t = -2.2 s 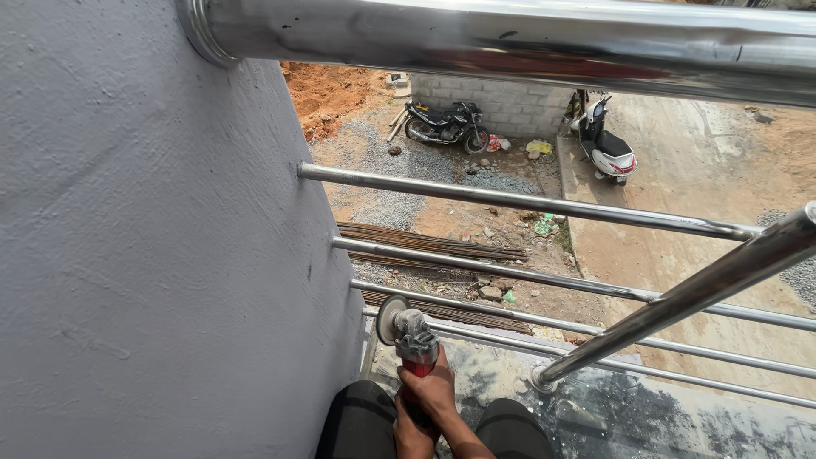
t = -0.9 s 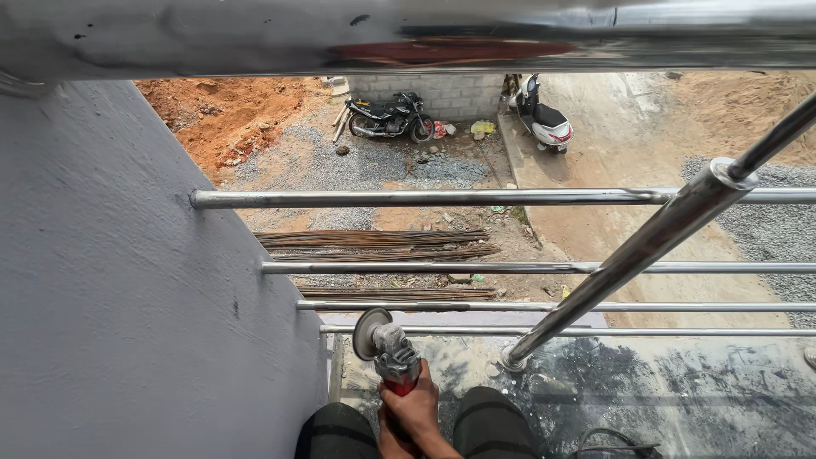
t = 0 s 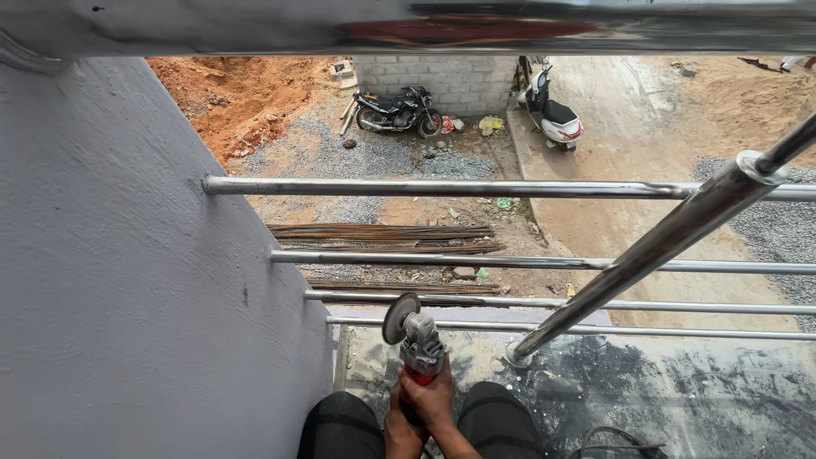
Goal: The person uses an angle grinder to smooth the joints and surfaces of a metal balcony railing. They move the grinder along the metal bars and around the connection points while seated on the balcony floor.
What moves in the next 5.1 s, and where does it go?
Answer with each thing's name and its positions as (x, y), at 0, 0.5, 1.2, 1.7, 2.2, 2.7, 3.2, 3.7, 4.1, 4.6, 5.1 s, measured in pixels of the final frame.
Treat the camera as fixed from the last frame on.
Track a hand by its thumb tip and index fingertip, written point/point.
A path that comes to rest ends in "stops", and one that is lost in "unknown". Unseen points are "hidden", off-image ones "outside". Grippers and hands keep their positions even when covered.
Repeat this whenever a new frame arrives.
red angle grinder: (422, 352) (425, 355) (412, 353) (406, 356) (473, 360) (465, 369) (456, 361) (484, 362) (533, 360) stops
left hand: (431, 406)/(402, 373) (431, 395)/(401, 361) (424, 388)/(390, 356) (408, 373)/(395, 351) (456, 407)/(439, 373) (471, 411)/(440, 369) (465, 402)/(442, 371) (480, 403)/(462, 366) (509, 410)/(493, 369) (508, 413)/(493, 377) (508, 417)/(491, 374)
right hand: (404, 370)/(427, 351) (399, 372)/(421, 352) (395, 374)/(416, 352) (389, 374)/(410, 351) (444, 373)/(466, 362) (435, 386)/(460, 372) (438, 375)/(460, 359) (459, 378)/(483, 363) (506, 364)/(526, 359) stops

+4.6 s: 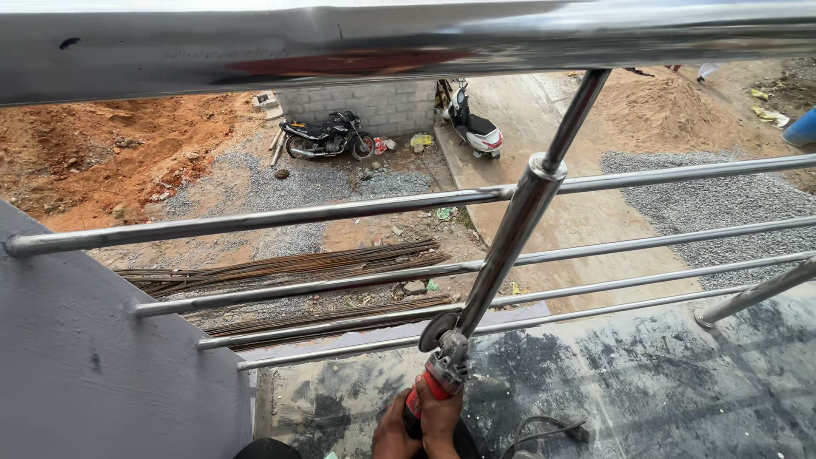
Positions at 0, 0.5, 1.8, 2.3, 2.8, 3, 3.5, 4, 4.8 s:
red angle grinder: (445, 367) (445, 362) (449, 357) (417, 354) (426, 328) (448, 319) (448, 313) (448, 316) (418, 336)
left hand: (425, 416)/(409, 382) (425, 420)/(406, 380) (427, 410)/(410, 372) (411, 403)/(395, 375) (456, 403)/(431, 371) (469, 399)/(449, 367) (472, 391)/(456, 366) (468, 399)/(454, 375) (449, 410)/(431, 381)
right hand: (417, 374)/(439, 362) (419, 374)/(436, 361) (425, 366)/(441, 356) (390, 374)/(418, 356) (399, 349)/(437, 329) (419, 336)/(471, 325) (425, 330)/(471, 321) (427, 333)/(473, 327) (402, 358)/(443, 343)

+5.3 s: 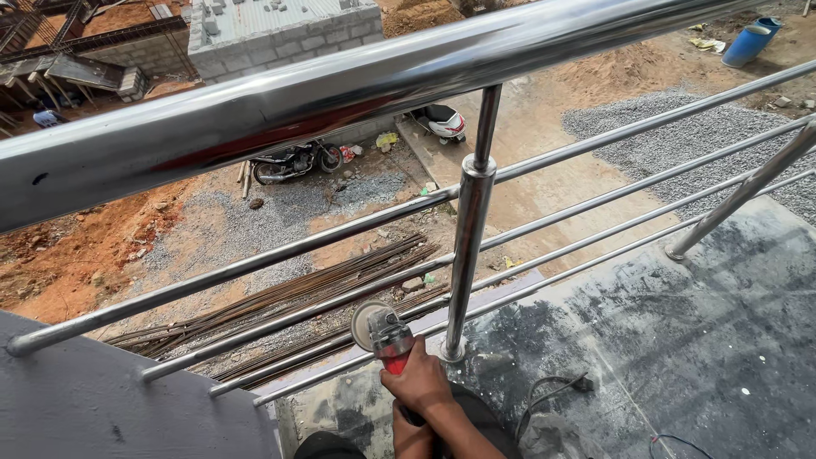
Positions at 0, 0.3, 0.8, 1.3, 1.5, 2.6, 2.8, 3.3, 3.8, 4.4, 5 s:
red angle grinder: (393, 346) (420, 325) (405, 325) (362, 360) (396, 351) (432, 370) (409, 384) (429, 372) (449, 362) (428, 370) (372, 383)
left hand: (444, 399)/(423, 380) (462, 394)/(443, 370) (449, 395)/(433, 376) (415, 424)/(393, 407) (432, 426)/(410, 403) (425, 422)/(402, 387) (424, 415)/(392, 385) (427, 383)/(398, 361) (439, 402)/(419, 365) (444, 416)/(403, 390) (408, 429)/(374, 413)
right hand: (386, 374)/(420, 341) (410, 350)/(445, 324) (398, 351)/(432, 320) (352, 392)/(387, 358) (374, 383)/(412, 354) (412, 382)/(416, 379) (390, 403)/(395, 390) (414, 388)/(411, 379) (429, 373)/(430, 365) (413, 382)/(418, 372) (363, 401)/(373, 398)

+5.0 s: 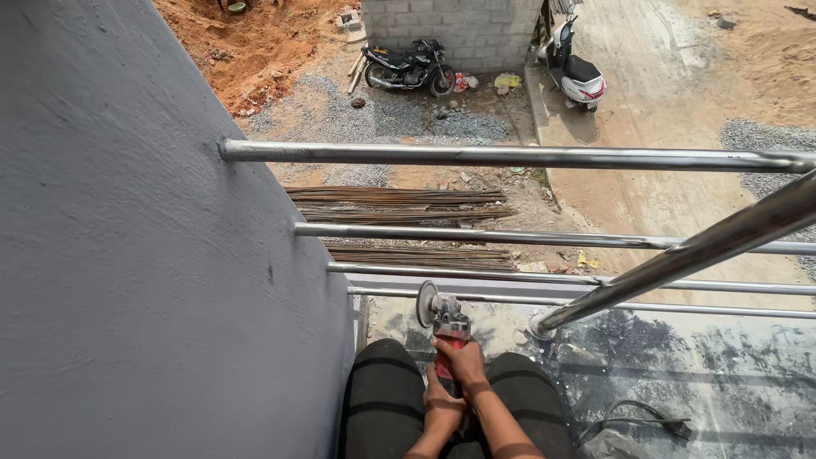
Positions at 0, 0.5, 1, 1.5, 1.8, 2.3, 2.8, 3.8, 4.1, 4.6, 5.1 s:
red angle grinder: (449, 331) (478, 335) (509, 374) (504, 375) (519, 393) (506, 383) (505, 387) (511, 394) (511, 390) (512, 368) (502, 349)
pale green polishing compound bar: hidden hidden hidden outside (417, 409) (433, 347) (466, 371) (475, 373) (468, 371) (422, 399) (425, 436)
left hand: (473, 388)/(442, 359) (487, 393)/(456, 354) (447, 403)/(441, 378) (430, 403)/(429, 388) (432, 430)/(412, 393) (419, 357)/(422, 357) (467, 386)/(462, 358) (468, 387)/(462, 365) (459, 387)/(454, 367) (430, 415)/(419, 390) (509, 419)/(482, 370)
right hand: (435, 344)/(443, 345) (463, 338)/(473, 338) (497, 369)/(502, 359) (491, 387)/(501, 376) (505, 405)/(513, 399) (494, 401)/(494, 392) (494, 399)/(493, 392) (499, 403)/(500, 398) (500, 399)/(499, 398) (503, 378)/(504, 370) (487, 361)/(498, 352)

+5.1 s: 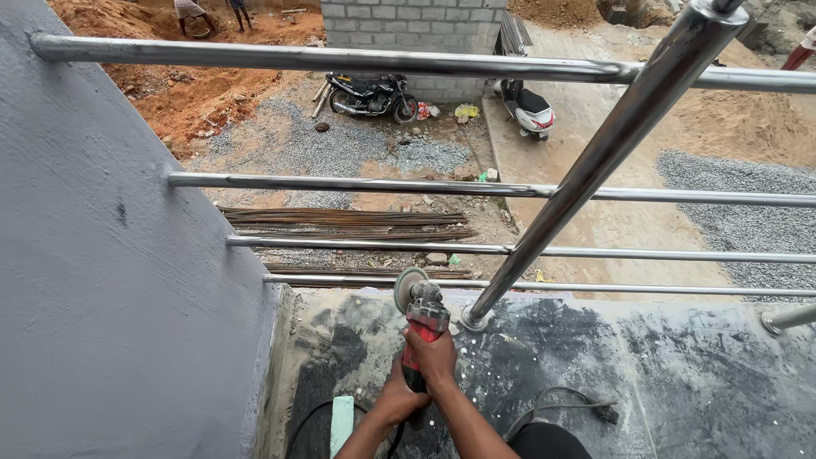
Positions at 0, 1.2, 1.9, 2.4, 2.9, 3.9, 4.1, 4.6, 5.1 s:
red angle grinder: (425, 323) (461, 330) (467, 334) (463, 334) (463, 333) (457, 324) (461, 326) (464, 318) (464, 302)
left hand: (428, 395)/(406, 348) (428, 386)/(427, 336) (425, 370)/(434, 338) (425, 371)/(432, 339) (428, 378)/(432, 340) (431, 379)/(422, 337) (438, 377)/(428, 335) (454, 385)/(429, 337) (468, 373)/(445, 332)
right hand: (405, 332)/(421, 326) (449, 327)/(456, 326) (458, 329)/(459, 328) (457, 328)/(458, 330) (456, 330)/(459, 330) (444, 324)/(454, 318) (451, 321)/(460, 315) (446, 319)/(459, 314) (444, 313)/(485, 314)

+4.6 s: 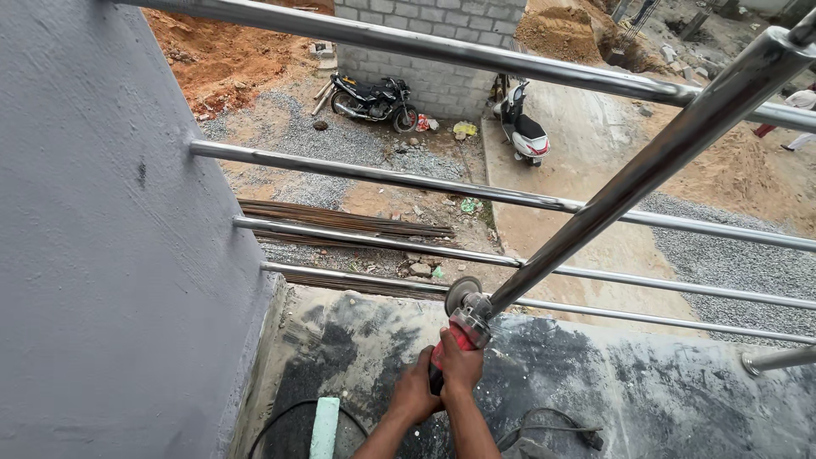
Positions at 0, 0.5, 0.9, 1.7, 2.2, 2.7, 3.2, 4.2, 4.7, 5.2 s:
red angle grinder: (464, 330) (466, 314) (462, 323) (452, 339) (447, 340) (452, 348) (447, 336) (450, 344) (418, 331) (393, 323)
left hand: (448, 397)/(427, 346) (465, 386)/(443, 342) (453, 387)/(428, 343) (417, 395)/(416, 344) (413, 392)/(414, 344) (407, 382)/(419, 347) (413, 393)/(409, 341) (405, 387)/(416, 343) (425, 391)/(391, 355) (399, 380)/(368, 350)
right hand: (446, 329)/(458, 326) (444, 323)/(485, 328) (437, 330)/(473, 339) (440, 340)/(447, 334) (431, 340)/(435, 333) (439, 344)/(433, 344) (428, 335)/(433, 328) (435, 343)/(431, 341) (396, 350)/(409, 339) (369, 340)/(393, 335)

